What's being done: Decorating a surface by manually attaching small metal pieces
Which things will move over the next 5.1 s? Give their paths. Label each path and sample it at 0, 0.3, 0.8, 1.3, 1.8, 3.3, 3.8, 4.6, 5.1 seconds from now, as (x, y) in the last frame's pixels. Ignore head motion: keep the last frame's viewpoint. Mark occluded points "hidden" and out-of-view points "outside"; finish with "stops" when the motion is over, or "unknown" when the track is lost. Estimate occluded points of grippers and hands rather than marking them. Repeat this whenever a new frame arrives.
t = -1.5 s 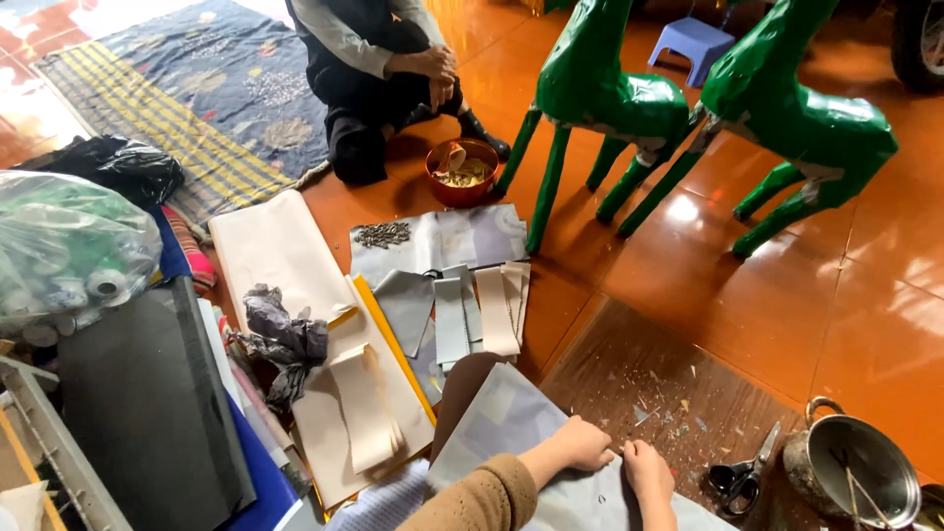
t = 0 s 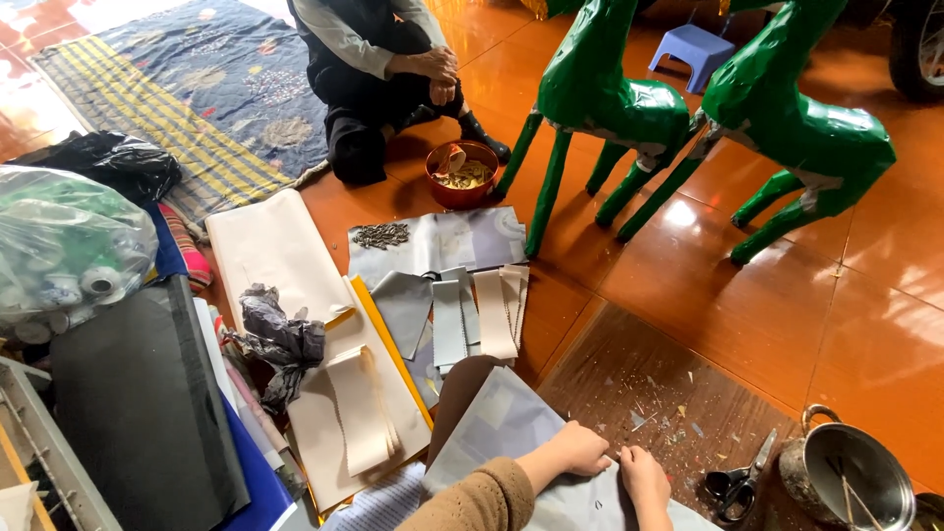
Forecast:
pale gray-blue patterned paper sheet: (571, 493) (570, 491) (569, 491) (571, 490) (570, 488) (580, 513) (580, 524) (580, 520) (577, 509)

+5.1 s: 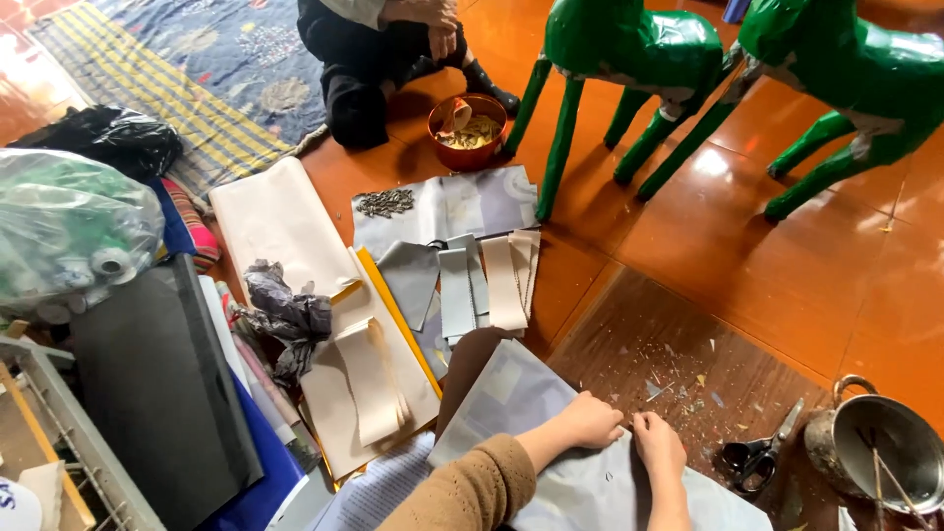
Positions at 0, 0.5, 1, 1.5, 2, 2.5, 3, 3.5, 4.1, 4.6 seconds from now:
pale gray-blue patterned paper sheet: (584, 471) (584, 474) (584, 469) (582, 468) (580, 465) (578, 462) (576, 456) (573, 455) (581, 462) (580, 457)

